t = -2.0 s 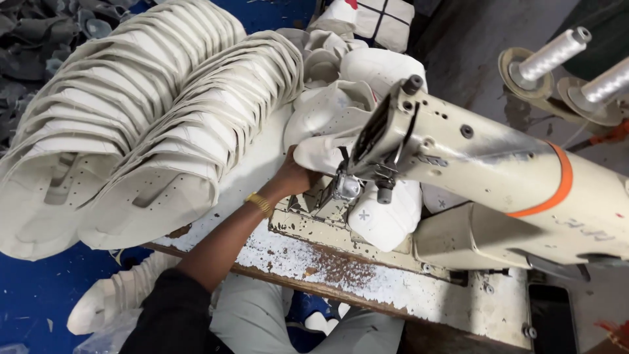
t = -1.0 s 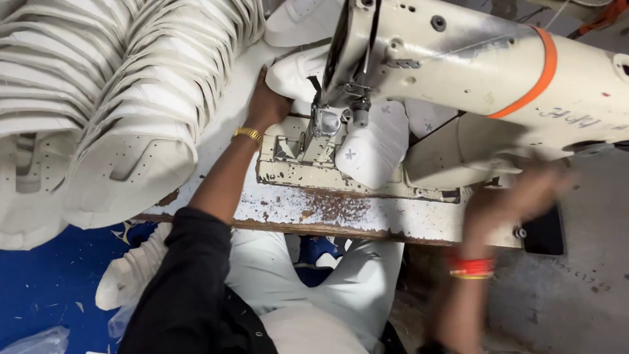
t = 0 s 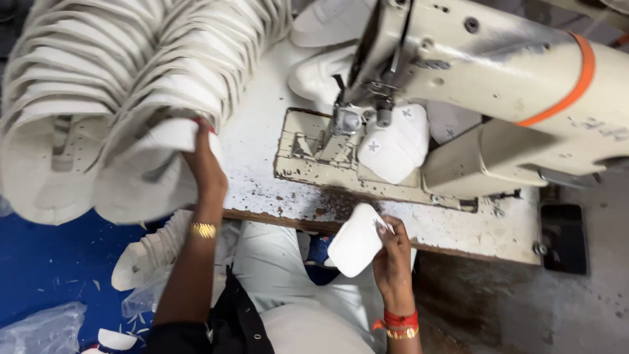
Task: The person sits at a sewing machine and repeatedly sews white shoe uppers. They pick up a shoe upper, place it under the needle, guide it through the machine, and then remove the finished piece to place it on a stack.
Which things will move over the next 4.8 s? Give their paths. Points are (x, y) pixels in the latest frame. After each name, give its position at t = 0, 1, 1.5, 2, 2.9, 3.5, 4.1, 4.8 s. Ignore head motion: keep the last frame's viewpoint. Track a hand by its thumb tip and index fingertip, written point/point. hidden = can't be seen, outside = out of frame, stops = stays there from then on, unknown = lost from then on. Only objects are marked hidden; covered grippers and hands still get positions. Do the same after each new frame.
white shoe upper: (152, 172) (270, 175) (248, 176) (293, 209) (304, 201) (300, 204) stops
white shoe tongue: (356, 240) (349, 208) (379, 202) (376, 209) (350, 211) (324, 208) (321, 211) (315, 207)
left hand: (207, 126)/(188, 121) (239, 224)/(274, 202) (220, 204)/(225, 175) (262, 206)/(272, 190) (284, 203)/(284, 185) (276, 205)/(277, 189) (276, 207)/(276, 190) (271, 205)/(270, 188)
right hand: (381, 231)/(385, 218) (373, 228)/(383, 203) (407, 223)/(426, 193) (405, 225)/(421, 197) (370, 221)/(374, 197) (353, 219)/(366, 187) (339, 222)/(362, 187) (332, 233)/(346, 192)

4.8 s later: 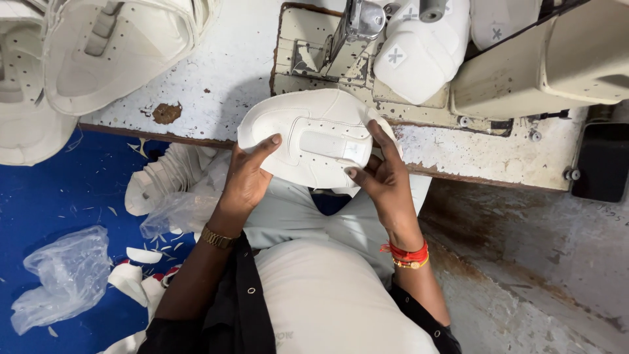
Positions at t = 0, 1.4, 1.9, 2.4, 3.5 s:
white shoe upper: (311, 138) (372, 39) (373, 43) (374, 45) (367, 33)
white shoe tongue: (334, 147) (400, 16) (384, 17) (386, 19) (392, 9)
metal sewing machine lever: hidden outside (622, 109) (611, 108) (590, 111)
left hand: (277, 140)/(275, 118) (339, 34)/(327, 15) (327, 41)/(321, 26) (330, 40)/(323, 22) (328, 2)/outside
right hand: (352, 173)/(370, 123) (449, 39)/outside (591, 114)/outside (581, 113)/outside (561, 118)/(624, 104)

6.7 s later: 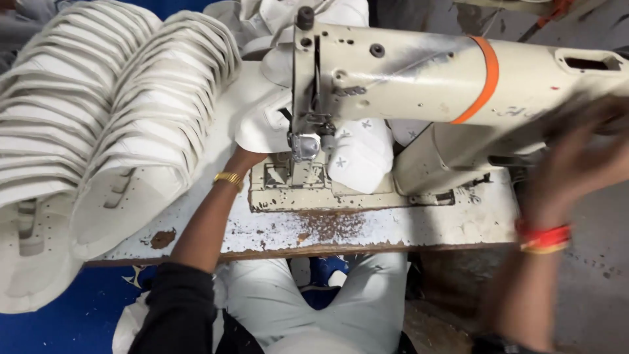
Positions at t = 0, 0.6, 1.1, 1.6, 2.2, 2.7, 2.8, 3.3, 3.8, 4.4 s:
white shoe upper: (268, 123) (248, 150) stops
white shoe upper: (126, 205) (101, 214) (142, 240) (141, 246) (279, 228) (276, 230) (275, 232) (268, 233) stops
white shoe tongue: (356, 167) (358, 157) (335, 238) (348, 216) (373, 216) (342, 222) (336, 222) (318, 222) (313, 226) (305, 234)
left hand: (274, 136)/(274, 120) (166, 210)/(147, 200) (216, 270)/(186, 227) (174, 271)/(167, 234) (252, 231)/(264, 217) (264, 234)/(261, 214) (263, 235)/(262, 217) (256, 234)/(257, 218) (256, 238)/(255, 220) (253, 244)/(248, 225)
right hand: (553, 131)/(559, 131) (338, 190)/(343, 173) (342, 239)/(345, 228) (355, 238)/(357, 220) (394, 224)/(394, 200) (353, 227)/(351, 204) (347, 226)/(344, 204) (334, 225)/(328, 206) (328, 231)/(330, 205) (320, 239)/(326, 205)

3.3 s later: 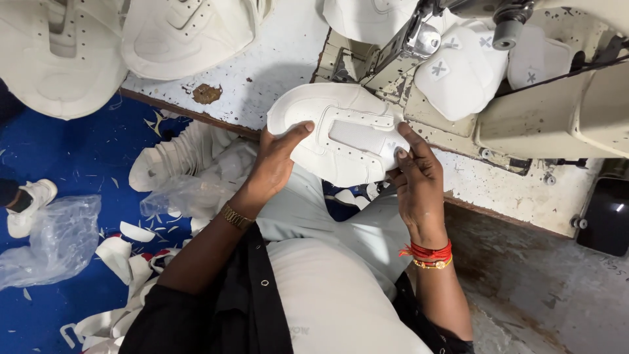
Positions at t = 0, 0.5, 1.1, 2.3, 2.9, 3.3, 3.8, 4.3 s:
white shoe upper: (334, 133) (332, 132) (327, 137) (408, 60) (411, 70) (416, 65) (418, 60) (415, 55)
white shoe tongue: (366, 141) (358, 143) (347, 148) (434, 45) (434, 53) (432, 50) (435, 42) (436, 43)
metal sewing machine lever: outside outside outside outside outside (627, 165) outside outside
left hand: (309, 128)/(312, 111) (308, 133)/(310, 112) (301, 138)/(299, 115) (377, 46)/(369, 32) (373, 52)/(367, 31) (378, 50)/(372, 32) (380, 38)/(376, 18) (384, 14)/(387, 6)
right hand: (400, 151)/(400, 127) (389, 155)/(402, 126) (377, 161)/(397, 125) (478, 83)/(510, 18) outside (610, 153)/outside (618, 166)/outside (618, 163)/outside

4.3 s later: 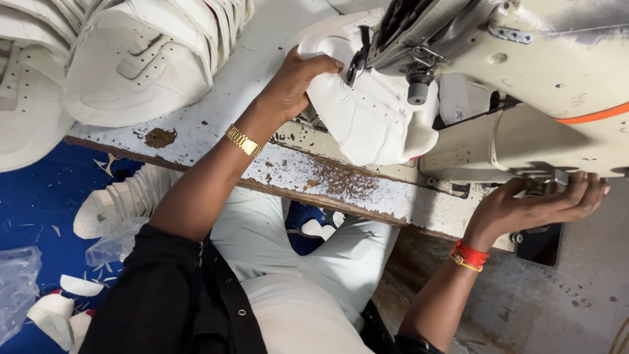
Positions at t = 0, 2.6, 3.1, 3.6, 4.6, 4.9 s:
white shoe upper: (352, 6) (352, 6) outside outside stops
white shoe upper: (366, 100) (319, 64) (347, 51) (319, 26) (333, 79) (333, 79)
white shoe tongue: (383, 88) hidden hidden (339, 28) (335, 42) (335, 42)
white shoe upper: (136, 69) (136, 69) (136, 69) (136, 69) (174, 124) (193, 152)
white shoe tongue: (408, 131) (408, 131) (408, 131) (408, 131) (361, 195) (362, 216)
metal sewing machine lever: (554, 178) (583, 188) stops
left hand: (336, 68)/(339, 62) (321, 105)/(322, 96) (358, 52)/(377, 3) (319, 81)/(323, 54) (214, 195)/(217, 144) (202, 220)/(221, 151)
right hand: (534, 183)/(577, 173) outside unknown

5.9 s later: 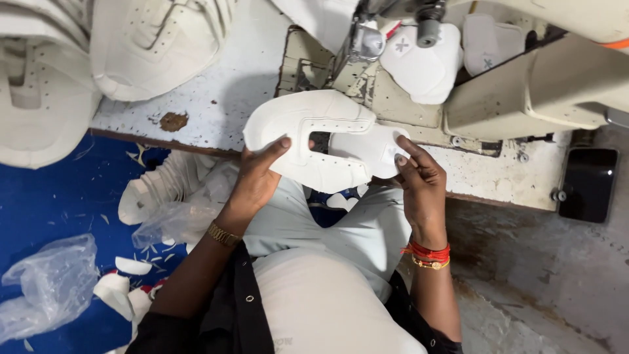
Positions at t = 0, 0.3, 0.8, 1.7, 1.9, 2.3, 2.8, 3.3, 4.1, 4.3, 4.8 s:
white shoe upper: (313, 140) (310, 140) (310, 142) (302, 140) (300, 139) (317, 125) (356, 75) (367, 53) (373, 64) (373, 64) (373, 59)
white shoe tongue: (370, 149) (340, 146) (336, 147) (326, 147) (326, 145) (343, 137) (385, 72) (394, 39) (382, 42) (382, 44) (385, 38)
metal sewing machine lever: outside outside outside outside outside outside outside outside (602, 136) (578, 140) (604, 128)
left hand: (288, 144)/(288, 117) (283, 142)/(285, 120) (283, 142)/(283, 121) (274, 143)/(272, 123) (271, 142)/(271, 123) (283, 132)/(282, 102) (324, 87)/(323, 72) (340, 55)/(334, 37) (333, 61)/(331, 51) (332, 62)/(325, 53) (334, 46)/(330, 29)
right hand: (399, 159)/(399, 138) (380, 157)/(378, 138) (369, 157)/(381, 131) (357, 167)/(369, 125) (344, 173)/(363, 123) (361, 174)/(394, 118) (413, 109)/(446, 48) (436, 64)/(456, 11) (572, 150)/outside (556, 139)/(607, 136) (574, 134)/outside

